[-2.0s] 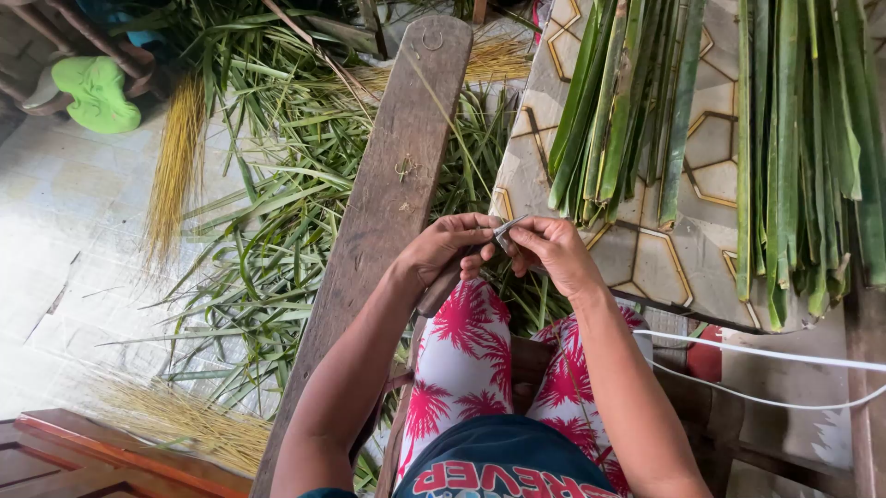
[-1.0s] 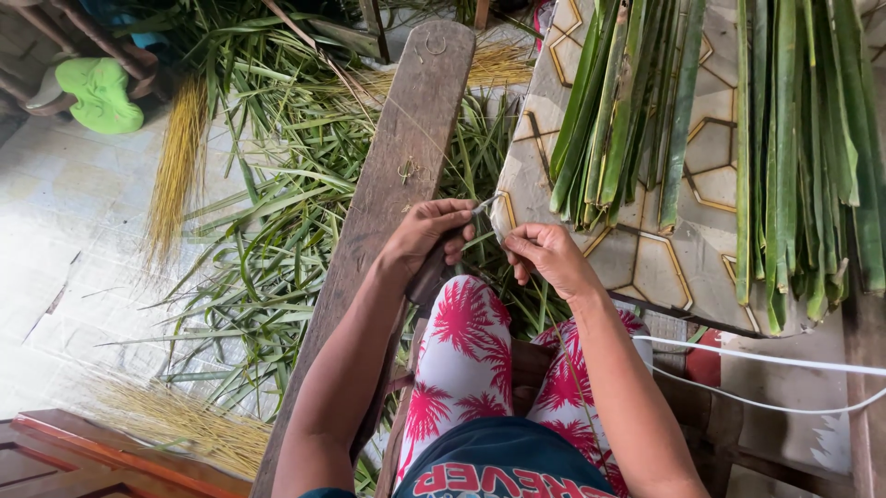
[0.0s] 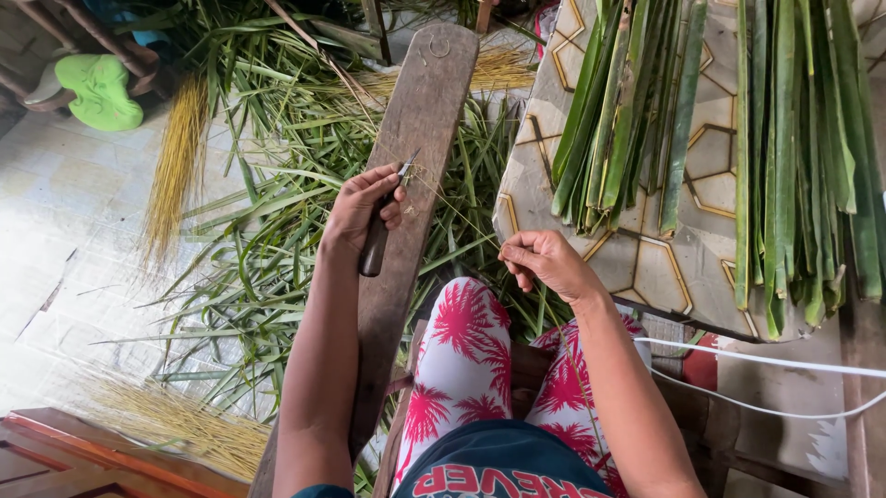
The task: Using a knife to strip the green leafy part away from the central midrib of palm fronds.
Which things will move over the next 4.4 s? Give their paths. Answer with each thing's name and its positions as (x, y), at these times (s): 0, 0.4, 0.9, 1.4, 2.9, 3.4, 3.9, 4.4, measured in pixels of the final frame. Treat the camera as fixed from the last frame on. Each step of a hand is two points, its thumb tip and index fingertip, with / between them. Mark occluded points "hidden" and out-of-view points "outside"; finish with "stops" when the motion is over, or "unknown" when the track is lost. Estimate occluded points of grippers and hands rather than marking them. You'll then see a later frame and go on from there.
small knife with a brown wooden handle: (383, 214) (384, 213) (349, 209) (278, 213) (392, 225) (331, 210) (326, 209) (464, 265)
thin yellow-green palm midrib: (460, 212) (458, 209) (436, 209) (424, 203) (452, 199) (430, 207) (455, 178) (455, 161)
left hand: (396, 176)/(401, 167) (398, 177)/(402, 168) (355, 168)/(357, 158) (256, 172)/(258, 160) (405, 183)/(412, 174) (327, 168)/(331, 156) (319, 160)/(323, 147) (493, 235)/(500, 226)
right hand: (501, 250)/(503, 261) (500, 252)/(502, 263) (499, 256)/(504, 267) (500, 257)/(503, 268) (508, 243)/(508, 256) (507, 249)/(508, 260) (509, 239)/(506, 249) (512, 235)/(509, 244)

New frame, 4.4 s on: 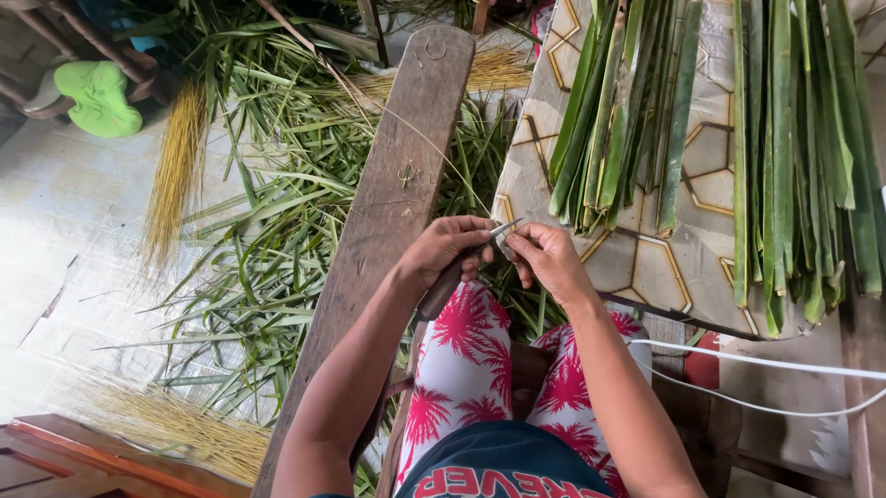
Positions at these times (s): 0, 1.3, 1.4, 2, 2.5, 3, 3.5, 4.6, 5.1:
small knife with a brown wooden handle: (461, 266) (362, 219) (349, 217) (287, 214) (361, 227) (454, 265) (431, 240) (460, 268) (460, 268)
thin yellow-green palm midrib: (450, 162) (438, 200) (435, 201) (420, 213) (449, 180) (451, 160) (440, 166) (444, 164) (443, 158)
left hand: (489, 235)/(496, 226) (369, 172)/(374, 162) (356, 169)/(359, 161) (275, 169)/(277, 161) (371, 177)/(377, 168) (484, 233)/(491, 224) (447, 203)/(454, 192) (490, 241)/(498, 230) (491, 240)/(499, 230)
right hand: (508, 235)/(506, 244) (504, 247)/(504, 255) (502, 248)/(503, 256) (502, 252)/(503, 262) (505, 239)/(503, 248) stops

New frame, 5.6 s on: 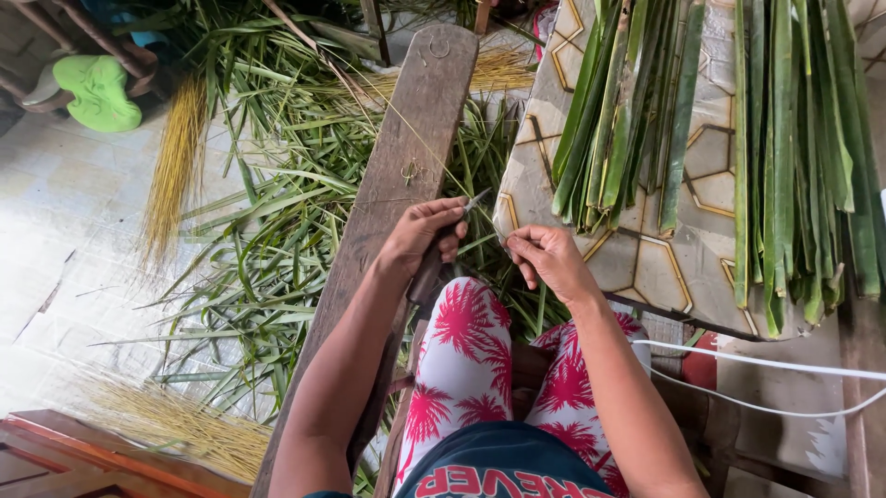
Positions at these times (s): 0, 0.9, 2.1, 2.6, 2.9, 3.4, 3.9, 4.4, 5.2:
small knife with a brown wooden handle: (442, 245) (391, 219) (458, 264) (430, 240) (408, 230) (364, 213) (458, 267) (471, 272) (433, 239)
thin yellow-green palm midrib: (443, 166) (438, 193) (446, 159) (440, 170) (439, 186) (430, 192) (449, 156) (450, 155) (439, 171)
left hand: (462, 211)/(469, 202) (396, 176)/(401, 162) (485, 234)/(494, 223) (449, 204)/(454, 193) (420, 190)/(426, 179) (359, 169)/(363, 156) (480, 230)/(488, 218) (496, 238)/(503, 229) (442, 203)/(448, 192)

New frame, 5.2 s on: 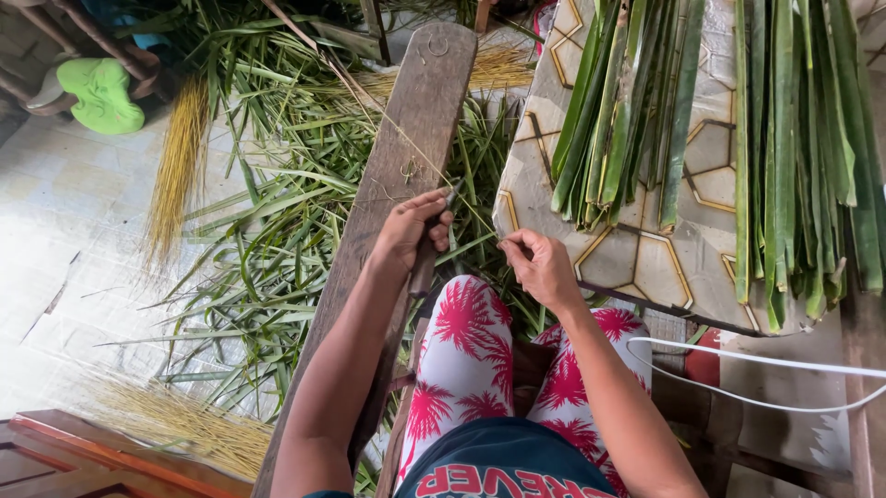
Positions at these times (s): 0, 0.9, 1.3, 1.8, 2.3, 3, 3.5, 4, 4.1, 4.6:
small knife with a brown wooden handle: (432, 238) (379, 220) (341, 208) (459, 269) (429, 246) (449, 258) (403, 235) (357, 218) (347, 211) (394, 233)
thin yellow-green palm midrib: (438, 170) (432, 197) (432, 182) (443, 161) (434, 176) (442, 167) (434, 188) (428, 195) (428, 199) (440, 166)
left hand: (441, 203)/(447, 191) (380, 176)/(383, 163) (330, 169)/(331, 156) (483, 241)/(492, 229) (442, 209)/(449, 196) (471, 225)/(479, 213) (418, 192)/(423, 182) (360, 173)/(365, 158) (344, 166)/(347, 152) (395, 182)/(404, 183)

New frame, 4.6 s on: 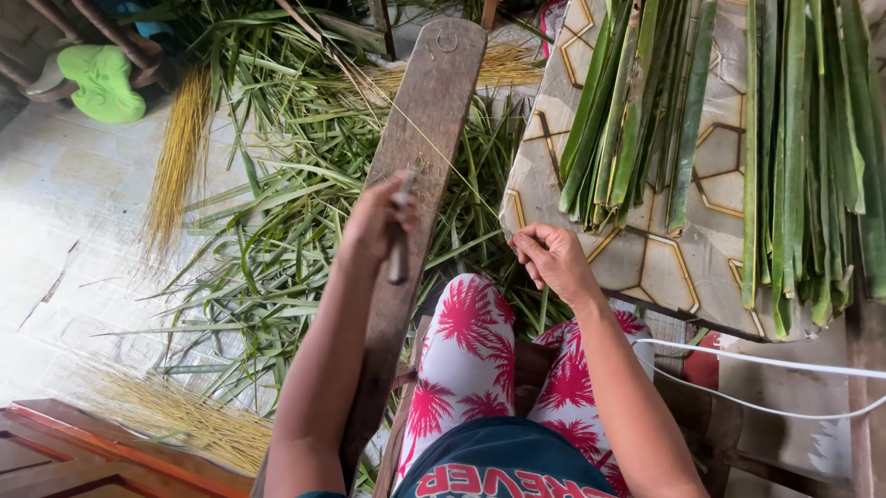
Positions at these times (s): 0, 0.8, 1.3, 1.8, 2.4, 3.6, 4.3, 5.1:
small knife with a brown wooden handle: (399, 228) (254, 209) (179, 248) (385, 210) hidden (459, 248) (418, 227) (459, 266)
thin yellow-green palm midrib: (447, 162) (429, 209) (478, 140) (475, 123) (482, 134) (473, 134) (452, 198) (455, 150)
left hand: (401, 176)/(410, 178) (231, 162)/(232, 165) (144, 207)/(143, 198) (430, 231)/(426, 191) (336, 162)/(327, 152) (481, 213)/(487, 203) (424, 188)/(430, 180) (480, 233)/(487, 220)

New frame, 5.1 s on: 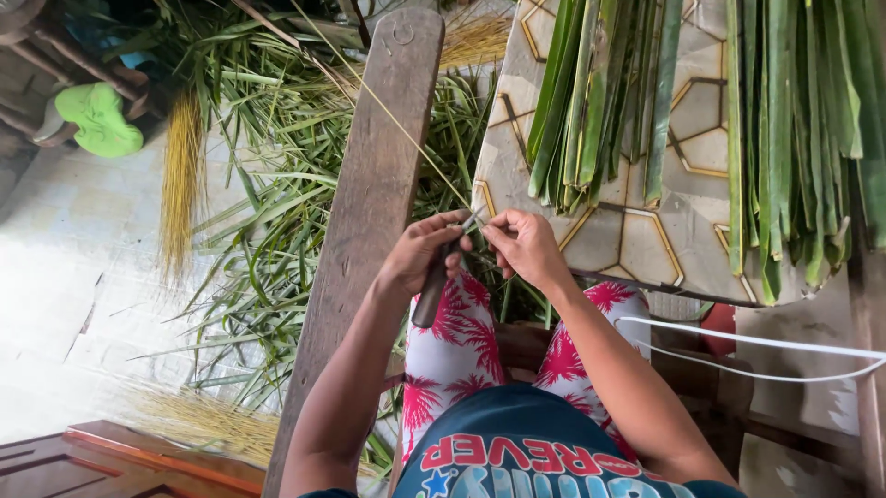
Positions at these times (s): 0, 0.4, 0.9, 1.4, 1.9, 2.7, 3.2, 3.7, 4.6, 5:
small knife with a brown wooden handle: (443, 264) (451, 269) (446, 268) (429, 252) (392, 238) (457, 275) (414, 252) (345, 223) (449, 267) (456, 276)
thin yellow-green palm midrib: (419, 148) (425, 147) (419, 154) (417, 154) (408, 185) (431, 147) (415, 174) (417, 224) (463, 125) (423, 152)
left hand: (460, 228)/(467, 213) (470, 235)/(477, 222) (470, 236)/(477, 224) (448, 218)/(456, 205) (398, 199)/(403, 184) (482, 244)/(490, 229) (427, 211)/(431, 200) (326, 178)/(324, 163) (465, 230)/(478, 212) (483, 246)/(491, 232)
right hand: (485, 231)/(485, 240) (485, 232)/(484, 235) (485, 235)/(484, 239) (491, 251)/(488, 254) (506, 293)/(503, 297) (503, 243)/(500, 244) (512, 279)/(506, 283) (527, 304)/(522, 306) (525, 228)/(519, 233) (500, 238)/(499, 244)

